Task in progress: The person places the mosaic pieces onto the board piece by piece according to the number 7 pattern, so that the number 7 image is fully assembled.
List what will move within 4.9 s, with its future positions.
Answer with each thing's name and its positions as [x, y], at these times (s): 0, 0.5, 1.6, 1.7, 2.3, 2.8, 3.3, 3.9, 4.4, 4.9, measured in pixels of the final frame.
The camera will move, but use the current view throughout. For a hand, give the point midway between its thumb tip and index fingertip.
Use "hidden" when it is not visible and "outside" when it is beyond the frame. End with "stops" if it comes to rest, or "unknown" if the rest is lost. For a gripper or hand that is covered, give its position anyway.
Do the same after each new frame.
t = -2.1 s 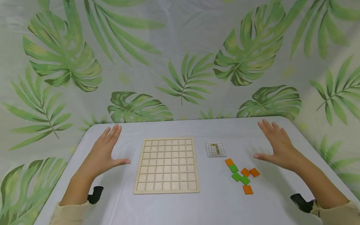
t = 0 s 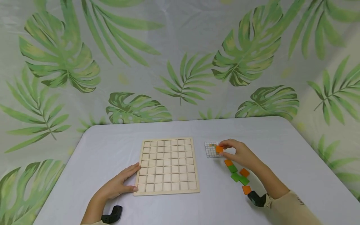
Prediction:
orange square mosaic tile: [219, 149] [177, 141] [160, 149] stops
right hand: [221, 150] [179, 141] [163, 148] [162, 148] [165, 144] [188, 138] [224, 155] [236, 169] stops

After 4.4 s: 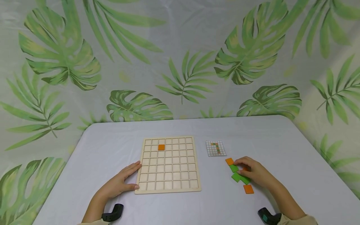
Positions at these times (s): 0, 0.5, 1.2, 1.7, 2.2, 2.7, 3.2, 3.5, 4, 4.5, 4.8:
green square mosaic tile: [234, 167] [235, 167] [204, 145] [175, 138] [168, 147] stops
right hand: [236, 167] [237, 166] [207, 145] [178, 138] [171, 146] [172, 144] [191, 139] [211, 144] [230, 159] [232, 162] [227, 156]

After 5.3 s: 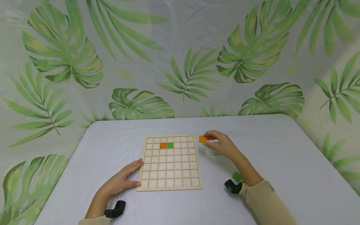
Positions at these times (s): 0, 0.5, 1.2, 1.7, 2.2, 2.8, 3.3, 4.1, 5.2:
orange square mosaic tile: [202, 139] [179, 137] [177, 145] stops
green square mosaic tile: [237, 177] [237, 177] [237, 177] [237, 177] [237, 177] [237, 177] [236, 176] [212, 156] [178, 151]
right hand: [205, 140] [182, 138] [180, 145] [186, 138] [211, 147] [235, 167] [238, 177] [214, 156] [180, 150]

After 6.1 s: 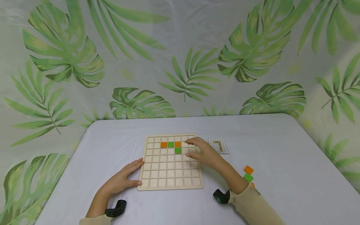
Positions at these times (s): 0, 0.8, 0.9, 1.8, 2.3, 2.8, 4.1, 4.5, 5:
orange square mosaic tile: [253, 185] [253, 185] [253, 185] [252, 189] [242, 180] [211, 160] [178, 157] stops
right hand: [188, 148] [237, 166] [242, 171] [252, 188] [244, 180] [213, 160] [181, 157] [183, 154] [212, 158]

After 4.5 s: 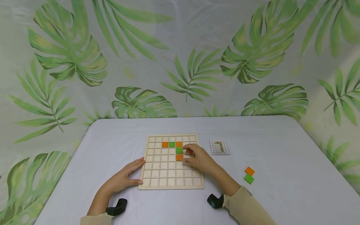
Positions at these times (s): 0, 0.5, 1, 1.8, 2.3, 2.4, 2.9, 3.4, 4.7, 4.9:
green square mosaic tile: [249, 179] [249, 179] [249, 179] [242, 175] [221, 161] [212, 159] [189, 161] [180, 164] stops
right hand: [185, 154] [213, 158] [244, 174] [243, 175] [222, 162] [213, 160] [190, 161] [181, 163] [213, 159] [230, 160]

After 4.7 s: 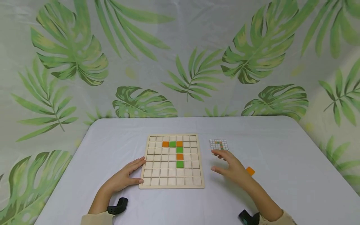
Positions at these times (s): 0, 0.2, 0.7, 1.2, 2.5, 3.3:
orange square mosaic tile: [250, 171] [250, 171] [250, 171] [248, 168] [183, 169] [180, 172]
right hand: [213, 159] [231, 160] [249, 168] [249, 168] [186, 169] [183, 172]

